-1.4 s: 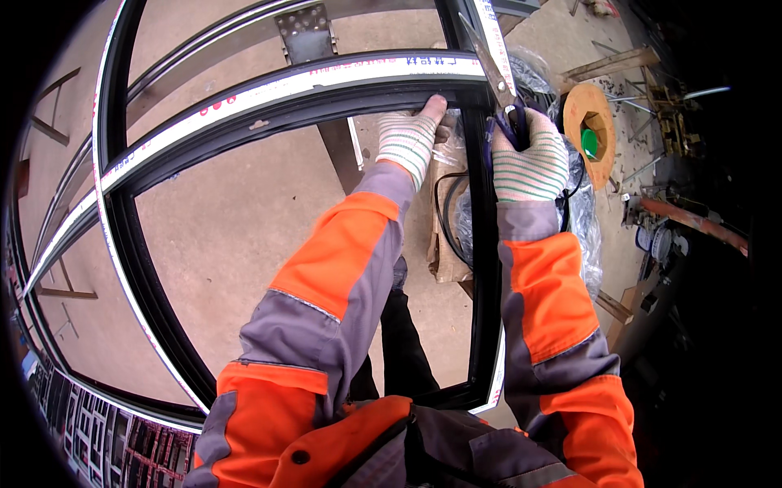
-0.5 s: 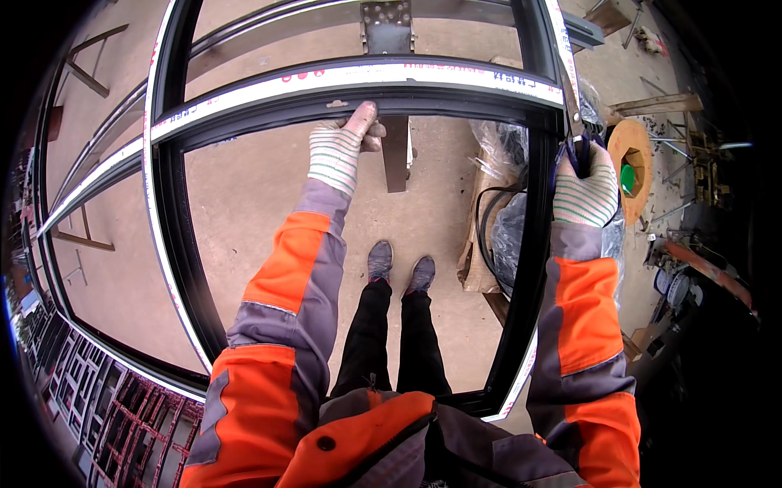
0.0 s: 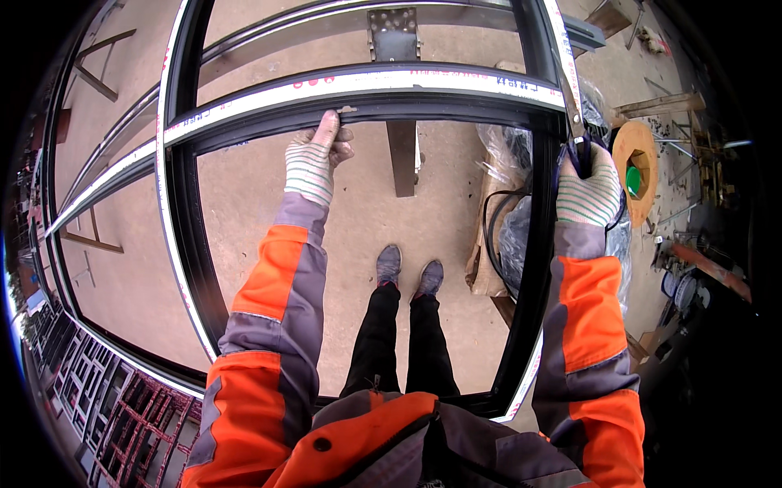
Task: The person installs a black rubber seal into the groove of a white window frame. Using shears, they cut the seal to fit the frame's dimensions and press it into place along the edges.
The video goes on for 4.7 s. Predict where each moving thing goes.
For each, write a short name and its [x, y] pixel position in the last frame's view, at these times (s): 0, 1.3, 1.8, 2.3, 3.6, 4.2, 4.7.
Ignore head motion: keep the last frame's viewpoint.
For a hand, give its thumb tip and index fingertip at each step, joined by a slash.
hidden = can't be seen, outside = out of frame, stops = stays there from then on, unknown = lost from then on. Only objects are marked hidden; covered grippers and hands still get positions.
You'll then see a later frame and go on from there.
shears with purple handles: [575, 122] [583, 123] [576, 122] [571, 121] [578, 122] [567, 117] [556, 108]
left hand: [335, 115]/[341, 122] [279, 127]/[284, 133] [215, 142]/[227, 143] [213, 138]/[230, 138] [191, 151]/[212, 143] [186, 154]/[206, 147] [466, 119]/[467, 128]

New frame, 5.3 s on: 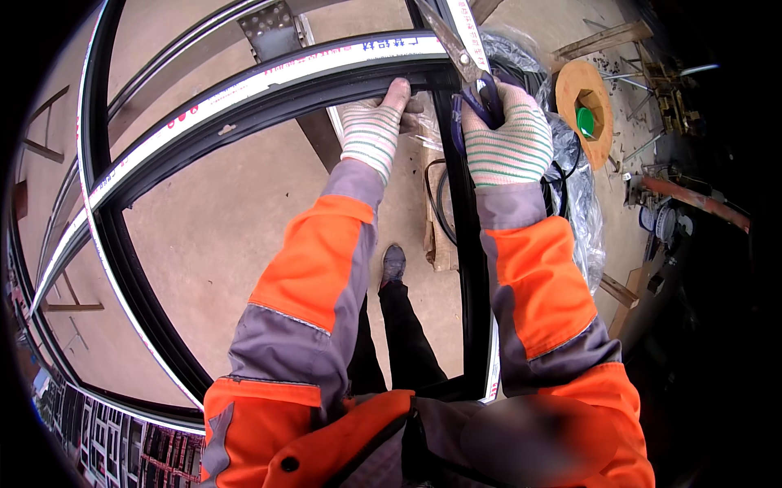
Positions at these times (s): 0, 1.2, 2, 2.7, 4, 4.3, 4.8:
shears with purple handles: [466, 61] [472, 59] [490, 62] [493, 63] [498, 66] [486, 63] [472, 59]
black rubber seal strip: [415, 85] [411, 85] [402, 87] [394, 90] [385, 90] [410, 86] [434, 82]
left hand: [406, 80]/[410, 94] [314, 95]/[341, 108] [238, 128]/[250, 127] [195, 152]/[207, 147] [160, 174]/[170, 170] [245, 145]/[261, 145] [422, 79]/[425, 93]
right hand: [471, 100]/[493, 84] [476, 98]/[497, 88] [482, 97]/[503, 89] [493, 101]/[507, 87] [491, 101]/[506, 87] [478, 97]/[499, 88] [474, 99]/[494, 88]

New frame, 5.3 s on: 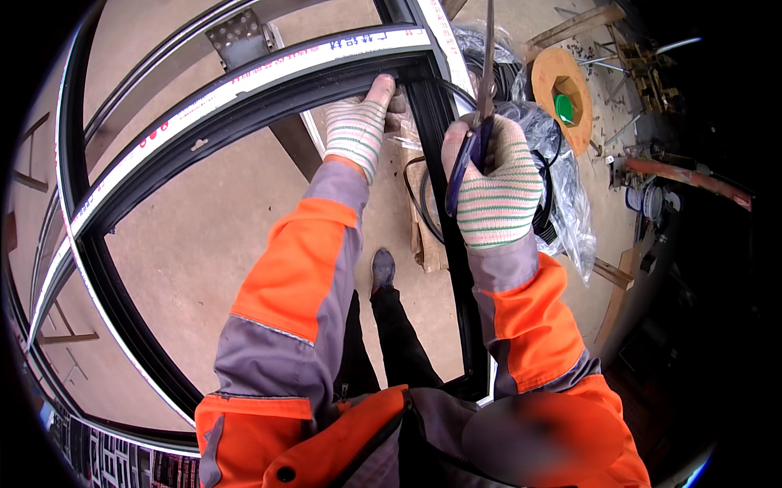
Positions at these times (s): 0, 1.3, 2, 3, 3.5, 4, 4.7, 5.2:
shears with purple handles: [485, 95] [422, 144] [427, 131] [431, 132] [431, 134] [427, 139] [510, 210] [465, 138]
black rubber seal strip: [445, 85] [455, 87] [463, 84] [464, 82] [453, 86] [466, 87] [453, 119] [455, 154]
left hand: [394, 80]/[395, 87] [395, 79]/[400, 94] [397, 77]/[403, 93] [393, 74]/[402, 92] [420, 89]/[407, 90] [440, 83]/[446, 69] [404, 130]/[404, 115] [432, 169]/[438, 155]
right hand: [456, 131]/[471, 129] [398, 160]/[419, 190] [420, 138]/[429, 187] [424, 138]/[434, 191] [415, 145]/[431, 187] [403, 144]/[424, 186] [480, 229]/[494, 230] [461, 174]/[477, 161]

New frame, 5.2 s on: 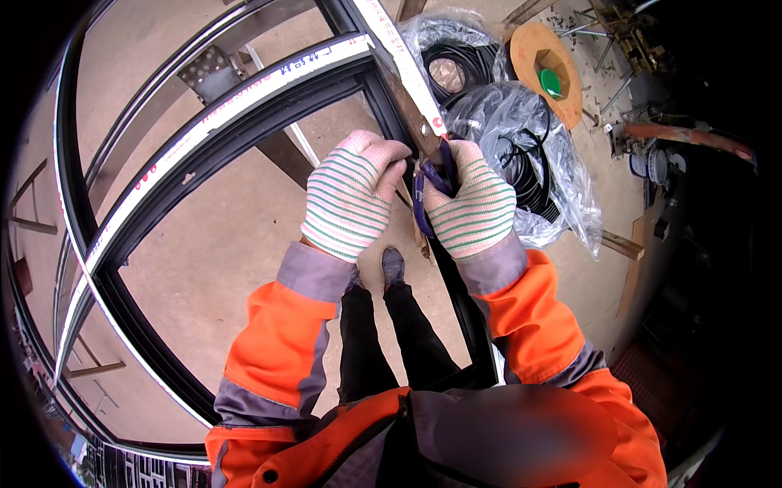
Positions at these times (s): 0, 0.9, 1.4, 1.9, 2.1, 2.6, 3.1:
shears with purple handles: [425, 132] [520, 137] [519, 135] [517, 134] [517, 134] [511, 131] [482, 116]
black rubber seal strip: [418, 149] [437, 102] [435, 103] [433, 103] [436, 102] [429, 104] [412, 104]
left hand: [398, 168]/[401, 153] [367, 84]/[358, 89] [360, 85]/[359, 88] [346, 86]/[352, 95] [351, 86]/[354, 97] [358, 83]/[352, 89] [359, 133]/[362, 140]
right hand: [426, 168]/[442, 152] [474, 145]/[477, 149] [471, 146]/[474, 151] [471, 145]/[473, 151] [472, 143]/[472, 151] [470, 140]/[470, 148] [451, 134]/[456, 140]

